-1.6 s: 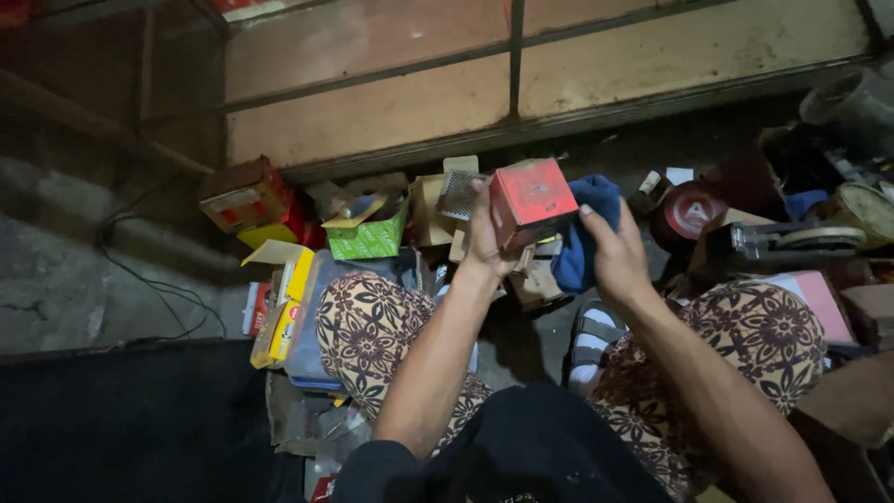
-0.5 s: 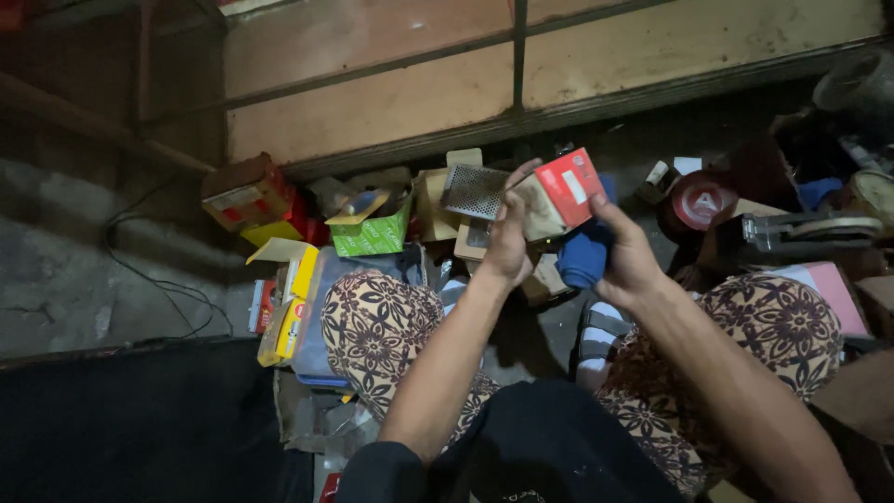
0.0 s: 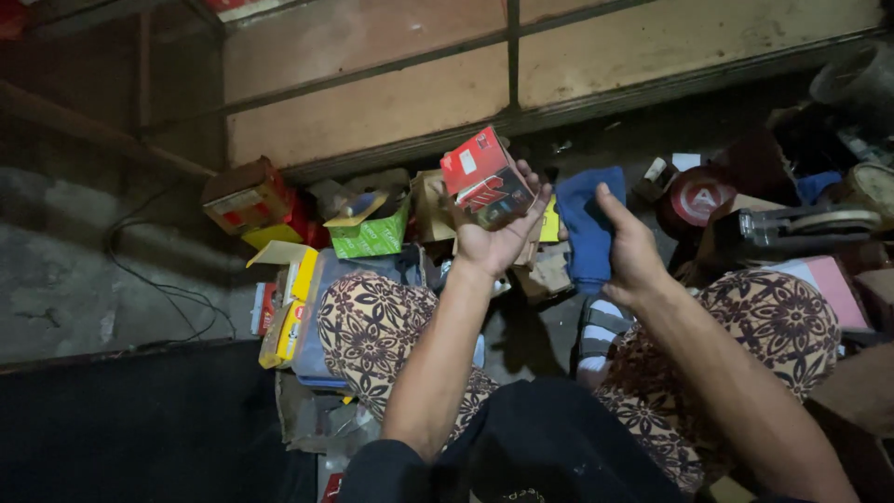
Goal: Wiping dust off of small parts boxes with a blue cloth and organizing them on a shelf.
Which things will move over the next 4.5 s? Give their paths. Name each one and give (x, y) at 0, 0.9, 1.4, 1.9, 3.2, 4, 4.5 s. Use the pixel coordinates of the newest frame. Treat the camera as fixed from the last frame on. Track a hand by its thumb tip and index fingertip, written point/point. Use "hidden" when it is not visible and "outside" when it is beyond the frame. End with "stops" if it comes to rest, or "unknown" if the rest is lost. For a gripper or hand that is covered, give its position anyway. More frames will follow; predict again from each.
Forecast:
small red and black parts box: (487, 179) (537, 193) (547, 201) (546, 201) (548, 202) (552, 222) (565, 195)
blue cloth: (590, 224) (614, 204) (595, 212) (595, 214) (660, 174) (577, 179) (550, 217)
left hand: (436, 184)/(508, 160) (489, 201)/(522, 170) (516, 219)/(529, 179) (536, 222)/(527, 177) (495, 188)/(561, 177) (512, 193)/(551, 176) (506, 190)/(541, 171)
right hand: (604, 188)/(569, 202) (572, 214)/(622, 173) (558, 228)/(600, 187) (547, 242)/(602, 186) (665, 175)/(704, 152) (570, 223)/(568, 204) (566, 236)/(565, 219)

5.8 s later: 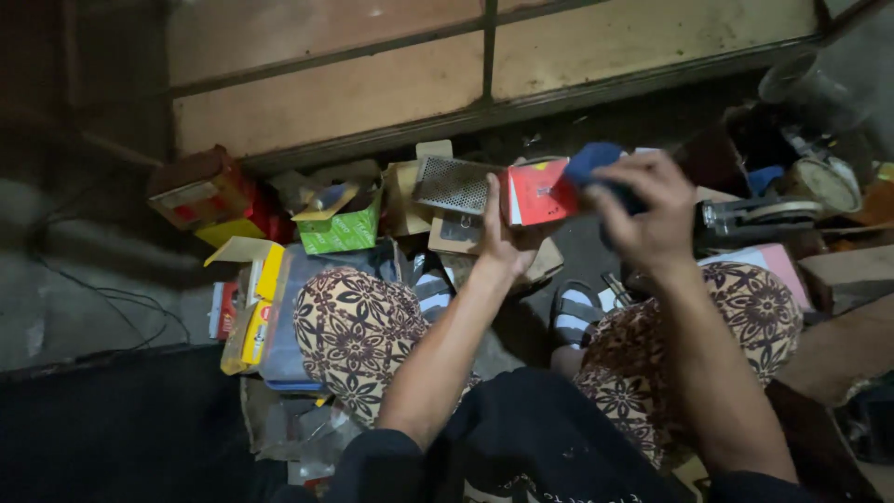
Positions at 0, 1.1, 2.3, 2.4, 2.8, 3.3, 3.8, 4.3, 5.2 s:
small red and black parts box: (541, 193) (528, 202) (504, 183) (506, 184) (515, 191) (512, 188) (523, 180) (530, 182) (534, 203)
blue cloth: (598, 170) (562, 203) (495, 256) (516, 236) (557, 194) (550, 194) (563, 194) (552, 188) (577, 180)
left hand: (483, 179)/(526, 161) (497, 179)/(514, 159) (449, 183)/(495, 161) (450, 182)/(494, 157) (460, 183)/(501, 154) (467, 191)/(501, 161) (511, 210)/(507, 149) (524, 215)/(518, 155) (545, 226)/(527, 163)
right hand: (583, 201)/(588, 182) (571, 185)/(573, 168) (517, 267)/(508, 245) (531, 256)/(524, 236) (548, 204)/(564, 162) (521, 227)/(545, 177) (541, 210)/(566, 168) (552, 200)/(558, 178) (574, 176)/(584, 158)

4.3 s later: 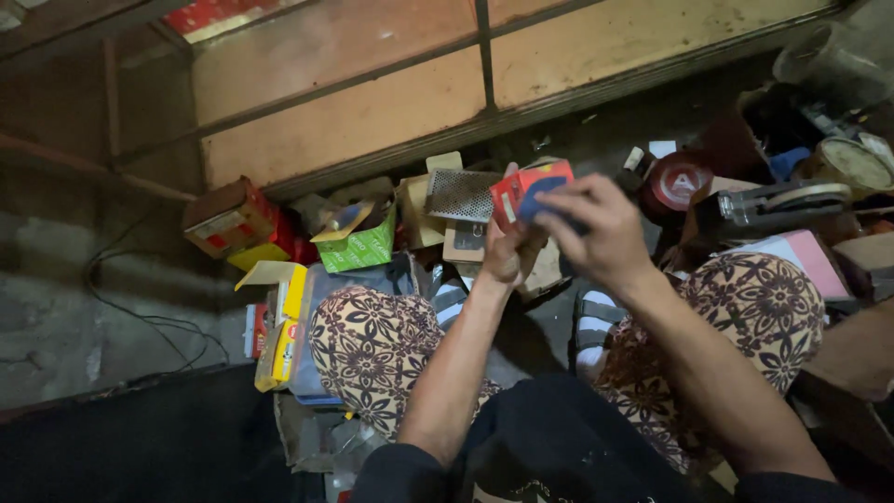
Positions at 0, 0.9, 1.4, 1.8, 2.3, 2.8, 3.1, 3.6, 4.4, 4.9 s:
small red and black parts box: (525, 194) (532, 214) (536, 213) (511, 192) (514, 188) (513, 187) (511, 190) (518, 193) (522, 195) (508, 189)
blue cloth: (543, 200) (567, 190) (581, 193) (558, 201) (553, 185) (539, 184) (547, 179) (519, 223) (586, 173) (558, 174)
left hand: (520, 227)/(513, 168) (542, 236)/(524, 175) (525, 235)/(523, 171) (486, 193)/(520, 179) (488, 193)/(519, 178) (497, 198)/(524, 178) (497, 197)/(524, 178) (479, 196)/(516, 177) (496, 206)/(527, 181) (484, 199)/(513, 179)
right hand: (545, 211)/(548, 189) (564, 187)/(572, 168) (575, 181)/(585, 162) (558, 188)/(568, 163) (534, 204)/(540, 185) (537, 200)/(546, 181) (535, 199)/(544, 181) (524, 232)/(526, 213) (578, 173)/(590, 153) (557, 187)/(564, 166)

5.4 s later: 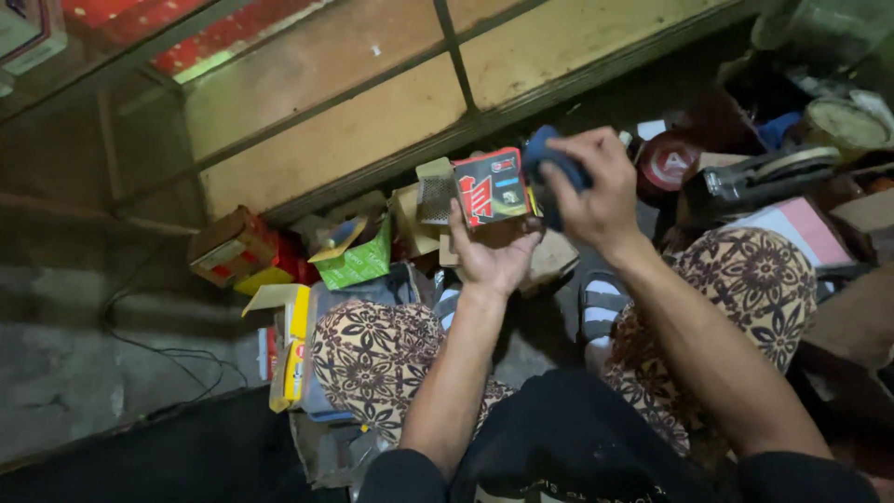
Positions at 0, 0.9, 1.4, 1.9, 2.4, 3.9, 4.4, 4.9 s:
blue cloth: (550, 169) (547, 184) (525, 171) (536, 164) (506, 198) (488, 221) (508, 208) (508, 205)
left hand: (450, 203)/(489, 172) (461, 199)/(496, 173) (498, 204)/(481, 185) (449, 204)/(474, 164) (445, 197)/(476, 175) (456, 194)/(474, 172) (450, 199)/(465, 177) (437, 199)/(465, 175)
right hand: (543, 179)/(550, 156) (539, 188)/(545, 163) (527, 193)/(527, 167) (531, 196)/(530, 170) (514, 226)/(503, 201) (503, 243)/(491, 223) (512, 233)/(507, 209) (516, 239)/(504, 213)

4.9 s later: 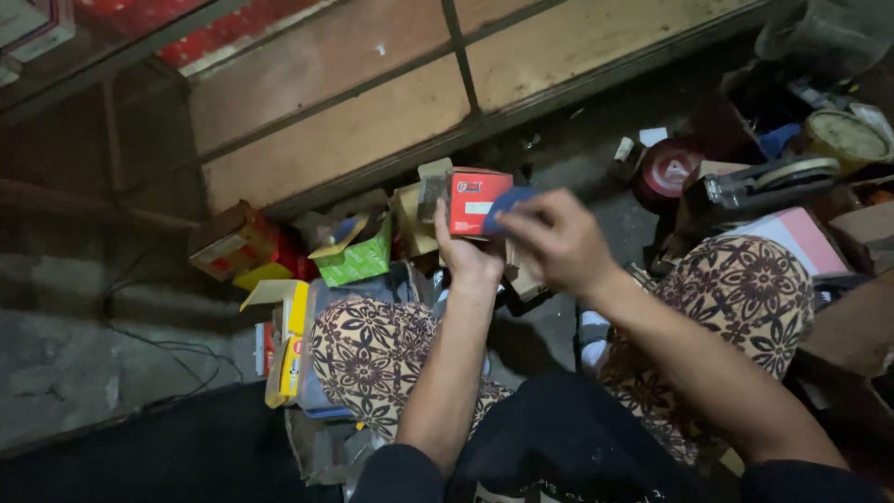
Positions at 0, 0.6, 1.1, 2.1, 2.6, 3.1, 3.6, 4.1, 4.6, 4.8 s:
small red and black parts box: (478, 203) (483, 199) (483, 202) (477, 204) (493, 192) (493, 212) (500, 206) (504, 203) (485, 202) (504, 210)
blue cloth: (507, 210) (490, 215) (497, 213) (510, 215) (534, 243) (550, 237) (596, 184) (553, 218) (543, 206) (568, 180)
left hand: (437, 203)/(464, 180) (437, 208)/(453, 181) (440, 204)/(455, 183) (434, 208)/(457, 179) (466, 238)/(450, 169) (524, 241)/(460, 176) (528, 234)/(464, 181) (460, 229)/(469, 169) (443, 217)/(478, 172) (466, 217)/(486, 172)
right hand: (515, 243)/(503, 217) (493, 251)/(481, 229) (500, 246)/(489, 225) (508, 233)/(511, 201) (537, 201)/(544, 181) (544, 200)/(542, 182) (583, 172)/(598, 149) (547, 194)/(548, 175) (550, 186)/(558, 165) (557, 175)/(572, 152)

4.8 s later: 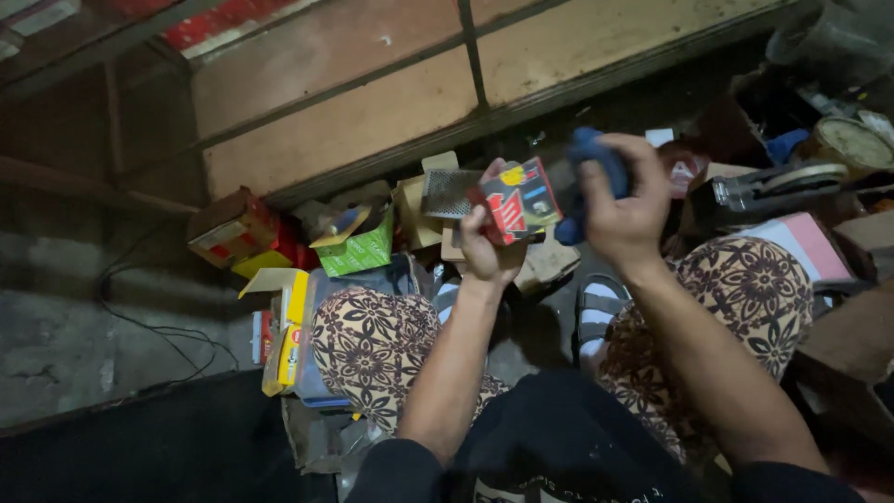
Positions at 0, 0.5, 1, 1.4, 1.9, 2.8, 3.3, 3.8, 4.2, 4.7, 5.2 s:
small red and black parts box: (517, 203) (508, 195) (509, 205) (502, 193) (498, 201) (482, 189) (521, 206) (512, 194) (514, 195) (516, 197) (525, 202)
blue cloth: (588, 175) (524, 194) (549, 177) (544, 183) (555, 198) (526, 220) (576, 192) (571, 201) (560, 206) (564, 196) (569, 181)
left hand: (479, 207)/(500, 163) (492, 210)/(501, 162) (503, 209)/(502, 160) (481, 202)/(488, 154) (461, 207)/(488, 165) (460, 207)/(449, 171) (522, 222)/(498, 169) (501, 207)/(482, 159) (473, 190)/(489, 162) (465, 195)/(497, 160) (481, 194)/(501, 172)
right hand: (577, 169)/(594, 145) (524, 216)/(527, 192) (537, 198)/(541, 176) (528, 216)/(528, 194) (542, 210)/(543, 187) (518, 227)/(527, 206) (557, 188)/(564, 169) (583, 171)/(579, 159) (545, 198)/(563, 169) (556, 183)/(567, 162) (541, 190)/(551, 169)

